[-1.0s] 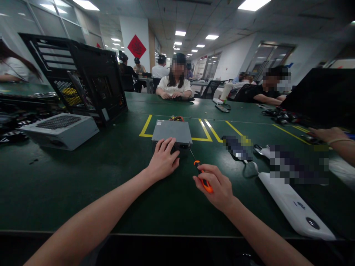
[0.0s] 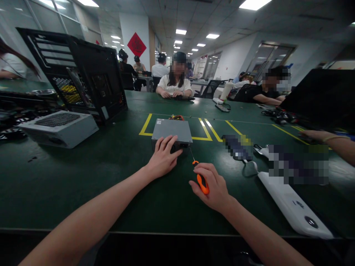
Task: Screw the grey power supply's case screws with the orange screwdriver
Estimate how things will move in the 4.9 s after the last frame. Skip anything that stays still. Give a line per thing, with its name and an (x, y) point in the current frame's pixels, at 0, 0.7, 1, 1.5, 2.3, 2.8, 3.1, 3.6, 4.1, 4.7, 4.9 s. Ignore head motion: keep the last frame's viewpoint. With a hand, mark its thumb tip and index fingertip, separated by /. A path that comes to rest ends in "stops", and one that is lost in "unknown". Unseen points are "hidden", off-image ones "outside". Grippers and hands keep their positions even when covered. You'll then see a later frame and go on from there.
orange and black screwdriver: (199, 172) (201, 172) (204, 164) (199, 165) (198, 155) (199, 158) (198, 159) (200, 157) (200, 157) (198, 159) (197, 159)
left hand: (176, 158)/(183, 152) (179, 158)/(189, 149) (178, 158)/(188, 148) (177, 157)/(189, 148) (175, 154)/(186, 145) stops
right hand: (192, 183)/(193, 173) (194, 178)/(199, 174) (202, 175)/(199, 170) (199, 177)/(193, 176) (197, 163)/(196, 161) (198, 163)/(197, 157) (197, 164)/(195, 158) (199, 163)/(199, 155) (199, 164)/(196, 157) (197, 165)/(196, 157) (196, 164)/(194, 157)

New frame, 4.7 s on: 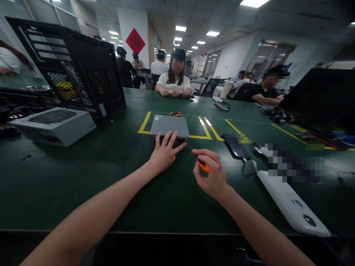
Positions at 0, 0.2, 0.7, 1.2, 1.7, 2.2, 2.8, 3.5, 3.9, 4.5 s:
orange and black screwdriver: (198, 158) (198, 158) (197, 158) (196, 159) (197, 159) (194, 162) (187, 160) (179, 162) (184, 162) (183, 161)
right hand: (197, 164)/(197, 156) (196, 163)/(195, 156) (194, 164)/(194, 156) (195, 165)/(193, 157) (195, 164)/(194, 155) (192, 168)/(190, 166) (187, 166)/(182, 164) (177, 177)/(176, 174) (175, 179)/(181, 172) (182, 171)/(178, 171)

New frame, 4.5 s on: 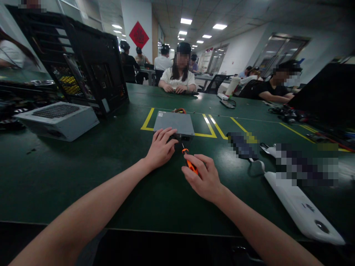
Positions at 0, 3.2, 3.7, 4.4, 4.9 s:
grey power supply with coloured cables: hidden (9, 185) (2, 205) (170, 167) (184, 136)
orange and black screwdriver: (188, 160) (70, 175) (135, 181) (214, 188) (218, 171)
right hand: (187, 170)/(182, 170) (34, 200)/(58, 138) (44, 217)/(47, 152) (199, 184)/(208, 151) (203, 140)/(199, 137)

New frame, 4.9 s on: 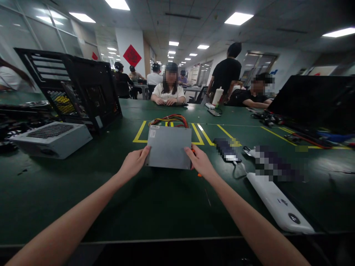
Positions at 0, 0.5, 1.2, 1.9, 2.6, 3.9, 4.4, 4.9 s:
orange and black screwdriver: (200, 175) (192, 166) (190, 164) (196, 167) (205, 164) (195, 175) (188, 206) (188, 201)
left hand: (150, 147)/(146, 162) (150, 142)/(145, 155) (150, 144)/(148, 157) (173, 159)/(177, 161) (161, 161)/(167, 159) (173, 172)/(172, 170) (173, 171)/(174, 171) (175, 173)/(176, 173)
right hand: (185, 149)/(183, 146) (186, 142)/(182, 146) (188, 141)/(185, 148) (192, 145)/(191, 147) (216, 145)/(210, 155) (204, 185)/(189, 183) (197, 232)/(180, 220) (195, 227)/(180, 218)

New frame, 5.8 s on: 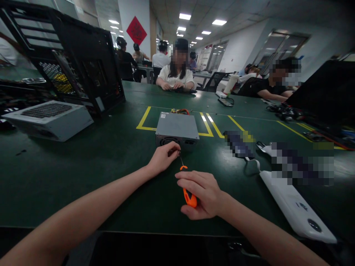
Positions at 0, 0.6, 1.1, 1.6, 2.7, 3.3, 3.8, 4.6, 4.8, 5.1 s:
orange and black screwdriver: (187, 185) (188, 177) (188, 176) (191, 171) (195, 170) (195, 171) (195, 171) (196, 170) stops
left hand: (178, 153)/(181, 151) (180, 147)/(186, 142) (180, 148)/(186, 142) (176, 148)/(180, 145) (173, 152)/(183, 144) stops
right hand: (182, 212)/(178, 188) (181, 199)/(180, 182) (181, 195)/(180, 181) (188, 188)/(183, 175) (186, 180)/(190, 174) (185, 180)/(189, 173) (187, 180)/(190, 176) (189, 177)/(189, 177) (190, 176)/(189, 176) (193, 176)/(191, 177)

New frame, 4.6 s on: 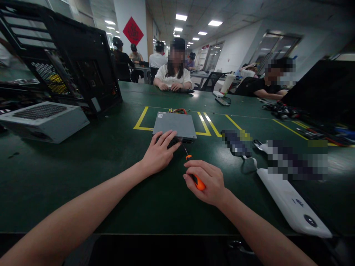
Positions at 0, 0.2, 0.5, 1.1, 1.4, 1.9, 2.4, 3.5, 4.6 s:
orange and black screwdriver: (194, 169) (194, 169) (196, 170) (198, 171) (199, 172) (193, 168) (196, 168) (192, 169) (191, 177)
right hand: (186, 176)/(187, 176) (188, 175)/(187, 175) (191, 175)/(189, 176) (192, 175)/(192, 176) (193, 175)/(193, 178) (188, 176)/(187, 176) (190, 173)/(189, 175) (188, 177)/(187, 177) (188, 185)/(186, 186)

